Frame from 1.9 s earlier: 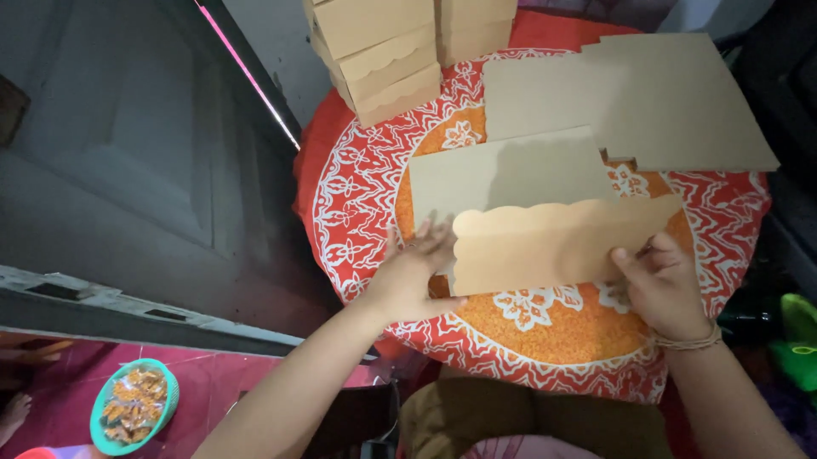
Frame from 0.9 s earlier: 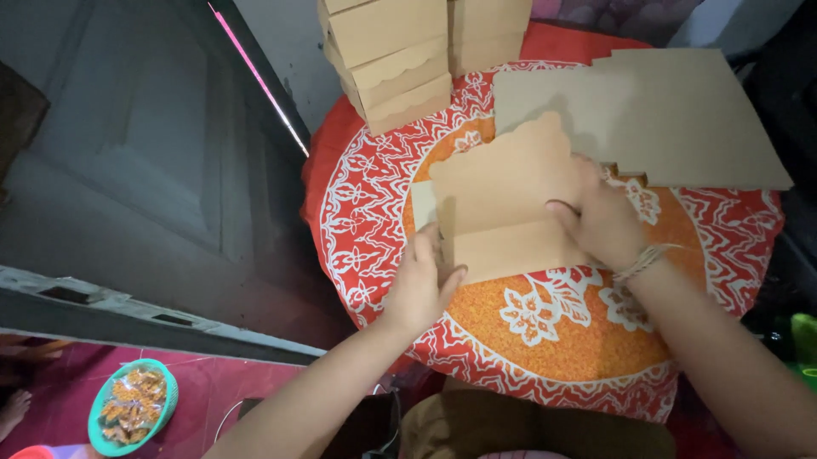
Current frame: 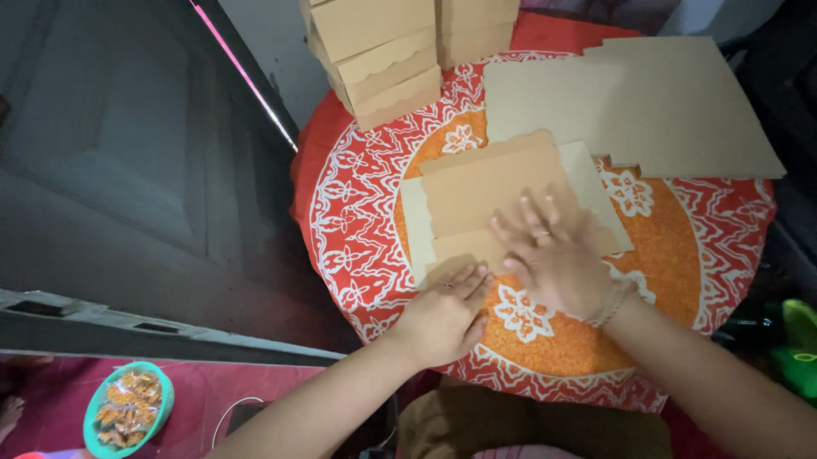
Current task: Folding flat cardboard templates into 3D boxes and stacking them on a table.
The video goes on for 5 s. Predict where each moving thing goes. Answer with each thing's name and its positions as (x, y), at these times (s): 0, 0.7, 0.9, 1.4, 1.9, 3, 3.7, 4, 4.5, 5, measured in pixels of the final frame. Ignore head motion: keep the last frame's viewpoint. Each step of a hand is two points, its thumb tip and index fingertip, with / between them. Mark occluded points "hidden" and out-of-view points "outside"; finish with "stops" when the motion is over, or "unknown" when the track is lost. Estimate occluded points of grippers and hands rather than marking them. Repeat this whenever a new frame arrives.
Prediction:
left hand: (486, 323)/(491, 280) (484, 319)/(491, 275) (483, 320)/(491, 276) (485, 322)/(490, 278) (483, 325)/(489, 279) (482, 324)/(489, 279) (478, 317)/(456, 258) (482, 327)/(484, 266) (482, 323)/(449, 245) (484, 322)/(450, 246)
right hand: (504, 259)/(494, 232) (574, 256)/(588, 171) (547, 266)/(559, 170) (490, 282)/(488, 185) (539, 270)/(547, 188) (502, 285)/(479, 248) (545, 286)/(577, 238) (483, 317)/(488, 264) (544, 283)/(579, 237) (486, 318)/(488, 265)

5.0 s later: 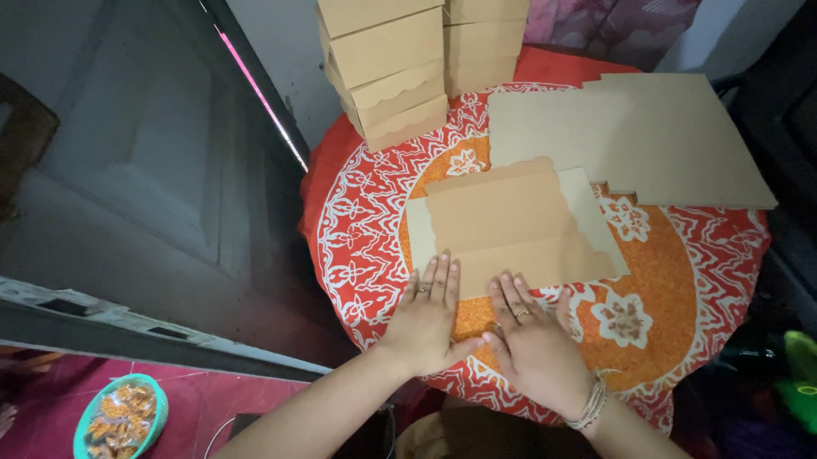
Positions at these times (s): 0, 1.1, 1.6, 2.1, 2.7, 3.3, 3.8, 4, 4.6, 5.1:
scalloped brown cardboard box template: (506, 233) (518, 241) (537, 209) (529, 232) (439, 173) (442, 266) (518, 233) (543, 244) (513, 240) (515, 237)
left hand: (487, 339)/(455, 264) (445, 301)/(439, 272) (453, 284)/(454, 269) (440, 265)/(432, 232) (395, 228)/(389, 224) (465, 344)/(472, 322) (497, 365)/(515, 354) (455, 333)/(475, 319) (496, 333)/(469, 311) (471, 311)/(482, 304)
right hand: (489, 335)/(493, 283) (585, 271)/(589, 259) (627, 285)/(625, 238) (601, 260)/(608, 228) (611, 222)/(634, 179) (525, 295)/(531, 240) (607, 211)/(603, 225) (622, 209)/(618, 217) (603, 229)/(613, 183) (537, 379)/(525, 333)

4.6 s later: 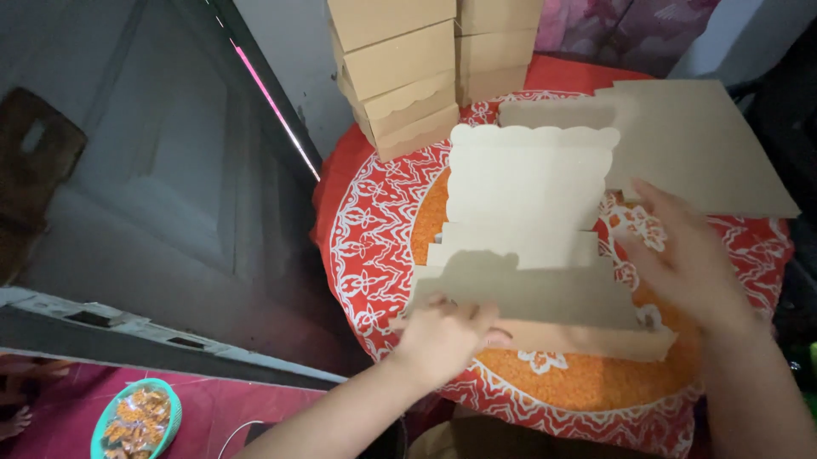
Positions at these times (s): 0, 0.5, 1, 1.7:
left hand: (510, 342)/(483, 320) (484, 319)/(495, 313) (510, 392)/(513, 327) (421, 346)/(424, 307)
right hand: (619, 238)/(629, 192) (553, 390)/(540, 343) (513, 397)/(518, 337) (562, 395)/(559, 350)

